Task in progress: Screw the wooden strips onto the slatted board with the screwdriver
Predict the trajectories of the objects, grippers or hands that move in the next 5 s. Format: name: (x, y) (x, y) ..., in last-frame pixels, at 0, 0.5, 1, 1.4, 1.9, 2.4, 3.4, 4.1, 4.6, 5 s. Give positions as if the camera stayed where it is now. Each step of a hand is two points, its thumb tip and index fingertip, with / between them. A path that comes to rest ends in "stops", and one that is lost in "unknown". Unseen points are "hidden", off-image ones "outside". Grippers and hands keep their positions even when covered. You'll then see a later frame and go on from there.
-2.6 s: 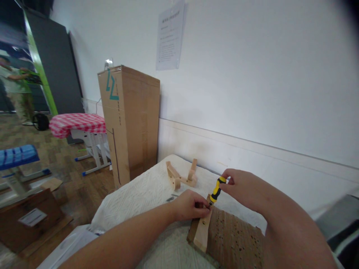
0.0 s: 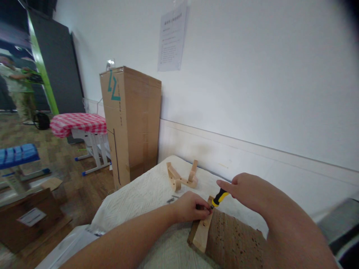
right hand: (218, 179)/(232, 197) (222, 186)/(227, 196) (216, 179)/(224, 189) (225, 189)/(215, 185) (209, 184)/(224, 197) (219, 192)/(214, 190) (226, 196)/(217, 191) (219, 185)/(229, 200) (222, 188)/(218, 185) (217, 185)/(231, 206)

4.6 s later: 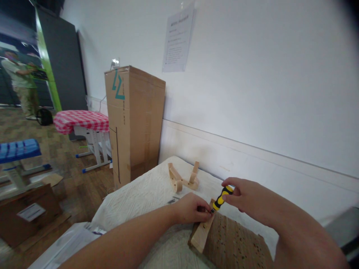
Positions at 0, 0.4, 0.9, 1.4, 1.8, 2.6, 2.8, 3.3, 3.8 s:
left hand: (209, 218)/(211, 221) (205, 215)/(213, 218) (211, 220)/(213, 221) (210, 218)/(209, 222) (211, 215)/(212, 216) (215, 217)/(214, 220) (218, 219)/(218, 212) (217, 215)/(219, 214) (220, 223)/(218, 211)
right hand: (226, 191)/(221, 187) (221, 188)/(235, 210) (219, 185)/(235, 211) (230, 190)/(215, 186) (221, 188)/(237, 210) (228, 194)/(223, 195) (222, 190)/(235, 205) (223, 192)/(225, 189) (222, 190)/(231, 199)

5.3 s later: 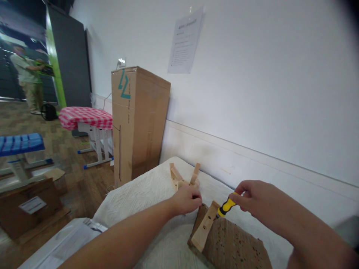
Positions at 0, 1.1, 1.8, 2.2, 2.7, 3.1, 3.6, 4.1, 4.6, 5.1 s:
yellow and black screwdriver: (227, 206) (239, 210) (240, 219) (234, 217) (234, 217) (235, 207) (238, 207) (243, 207) (247, 204) (237, 204)
light wooden strip with holes: (205, 226) (205, 226) (205, 226) (206, 226) (210, 222) (215, 226) (218, 226) (221, 229) stops
left hand: (199, 201)/(201, 207) (200, 203)/(200, 206) (199, 219)/(202, 221) (199, 220)/(203, 221) (200, 221)/(204, 221) (200, 227)/(207, 228) (202, 230)/(207, 230) (208, 210)/(209, 211) (201, 218)/(206, 223) (202, 219)/(205, 223)
right hand: (234, 194)/(236, 201) (245, 198)/(247, 206) (244, 207)/(248, 216) (240, 203)/(248, 215) (237, 204)/(245, 213) (244, 193)/(256, 210) (243, 193)/(253, 208) (253, 193)/(260, 210) (260, 198)/(261, 209) (250, 200)/(249, 210)

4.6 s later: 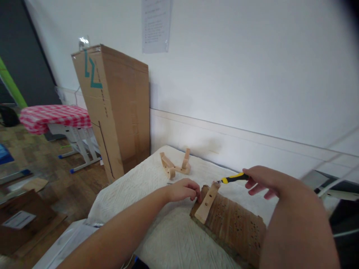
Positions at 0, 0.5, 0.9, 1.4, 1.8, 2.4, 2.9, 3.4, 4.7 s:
yellow and black screwdriver: (232, 179) (224, 180) (224, 180) (224, 181) (225, 173) (231, 171) (231, 172) (227, 180) (215, 185)
light wooden strip with holes: (207, 204) (207, 204) (207, 204) (207, 204) (207, 204) (204, 211) stops
left hand: (192, 199)/(197, 202) (194, 199)/(196, 202) (194, 201)/(197, 203) (199, 191)/(200, 193) (193, 186)/(194, 186) (206, 204)/(205, 197) (206, 203)/(210, 201) (206, 210)/(210, 208) (206, 211)/(207, 210)
right hand: (243, 171)/(244, 181) (234, 175)/(234, 183) (235, 173)/(236, 183) (233, 173)/(235, 182) (232, 165)/(233, 173) (238, 155)/(241, 166) (238, 156)/(240, 168) (232, 165)/(232, 173) (218, 174)/(221, 182)

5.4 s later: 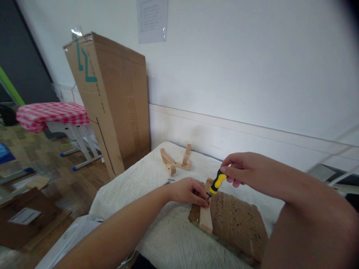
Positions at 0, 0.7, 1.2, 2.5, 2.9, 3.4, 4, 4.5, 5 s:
right hand: (222, 170)/(227, 179) (226, 169)/(217, 173) (221, 169)/(213, 166) (216, 172)/(213, 171) (212, 171)/(210, 174) (221, 172)/(210, 170) (213, 169)/(213, 172) (214, 169)/(212, 169) (220, 170)/(213, 174)

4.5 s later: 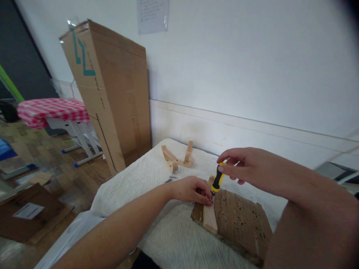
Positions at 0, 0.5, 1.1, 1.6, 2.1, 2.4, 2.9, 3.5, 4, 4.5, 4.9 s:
right hand: (221, 167)/(217, 167) (226, 168)/(219, 172) (223, 169)/(216, 168) (214, 163)/(213, 169) (220, 168)/(204, 166) (214, 165)/(209, 171) (220, 169)/(205, 166) (213, 167)/(217, 173) (219, 165)/(211, 167) (219, 165)/(211, 170) (217, 166)/(221, 172)

